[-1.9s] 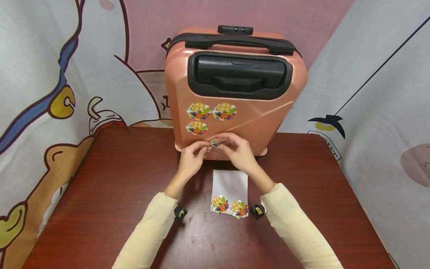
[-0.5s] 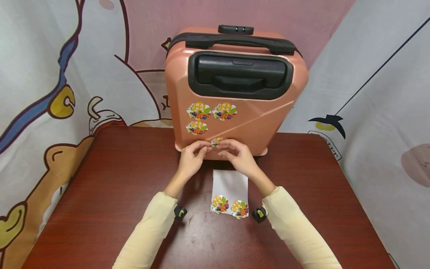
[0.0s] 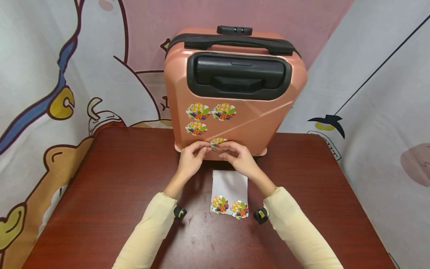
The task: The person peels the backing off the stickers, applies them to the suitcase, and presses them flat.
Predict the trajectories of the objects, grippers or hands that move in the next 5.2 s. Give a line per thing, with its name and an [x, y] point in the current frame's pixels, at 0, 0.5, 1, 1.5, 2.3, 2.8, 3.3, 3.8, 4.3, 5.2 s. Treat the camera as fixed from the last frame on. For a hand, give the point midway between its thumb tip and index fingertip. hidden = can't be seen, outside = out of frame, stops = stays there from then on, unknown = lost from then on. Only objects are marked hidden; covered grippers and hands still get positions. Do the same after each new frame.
left hand: [213, 147] [213, 147] [213, 147] [213, 147] [216, 149] [215, 153] [214, 157] [214, 166] [215, 176] [218, 183]
right hand: [224, 151] [221, 144] [224, 153] [223, 145] [228, 145] [235, 152] [241, 158] [250, 170] [255, 180] [254, 188]

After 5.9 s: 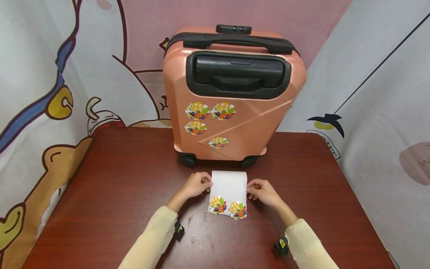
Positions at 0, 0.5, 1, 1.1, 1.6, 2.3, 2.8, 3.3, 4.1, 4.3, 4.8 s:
colorful fruit sticker: [218, 205] [216, 203] [216, 198] [217, 198] [219, 194] [219, 193] [218, 192] [220, 191] [222, 189] stops
colorful fruit sticker: [238, 210] [236, 208] [235, 204] [236, 204] [238, 198] [238, 198] [237, 197] [240, 196] stops
right hand: [251, 189] [252, 189] [253, 185] [252, 185] [254, 181] [253, 181] [252, 185] [253, 184] [247, 174] [239, 176] [233, 182]

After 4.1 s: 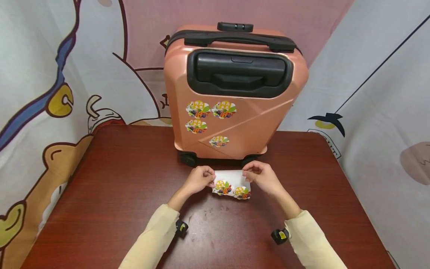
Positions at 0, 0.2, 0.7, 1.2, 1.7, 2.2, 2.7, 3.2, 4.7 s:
colorful fruit sticker: [222, 188] [224, 187] [225, 188] [224, 188] [224, 189] [225, 192] [226, 192] [232, 188] [231, 172]
right hand: [248, 173] [240, 175] [233, 181] [233, 183] [234, 186] [235, 188] [236, 188] [243, 184] [244, 171]

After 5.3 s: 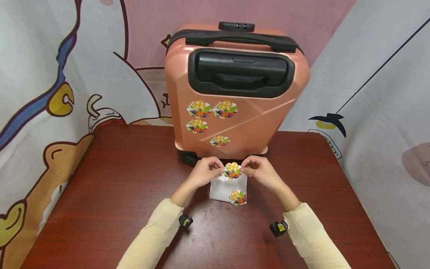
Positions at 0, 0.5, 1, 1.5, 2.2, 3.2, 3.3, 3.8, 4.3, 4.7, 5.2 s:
colorful fruit sticker: [232, 170] [236, 161] [240, 145] [242, 137] [243, 133] stops
left hand: [228, 170] [232, 160] [236, 143] [239, 137] [240, 133] [240, 132] [240, 132] [240, 132] [239, 132] [235, 134] [236, 138]
right hand: [246, 170] [251, 159] [254, 144] [258, 138] [258, 135] [253, 132] [253, 132] [253, 132] [255, 131] [260, 132] [255, 142]

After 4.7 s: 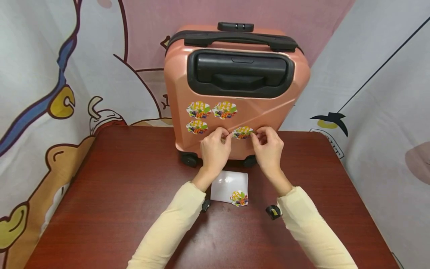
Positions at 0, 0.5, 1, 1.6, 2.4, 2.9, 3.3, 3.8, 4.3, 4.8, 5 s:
left hand: [235, 135] [236, 139] [236, 138] [236, 138] [236, 138] [236, 139] [236, 139] [236, 138] [236, 139] [236, 143] [235, 147]
right hand: [261, 133] [256, 142] [249, 137] [245, 143] [245, 133] [248, 144] [249, 133] [252, 142] [255, 133] [256, 143] [257, 147]

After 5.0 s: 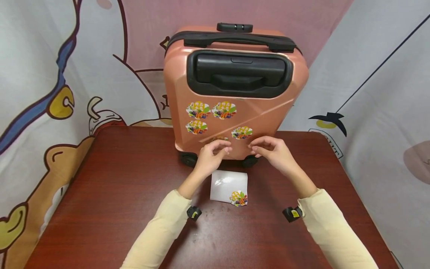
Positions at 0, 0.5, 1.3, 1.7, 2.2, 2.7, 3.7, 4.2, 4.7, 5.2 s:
left hand: [234, 147] [225, 162] [213, 184] [214, 189] [215, 190] [216, 184] [216, 184] stops
right hand: [256, 147] [257, 166] [255, 192] [252, 196] [251, 196] [253, 190] [255, 189] [255, 180] [249, 184] [250, 186]

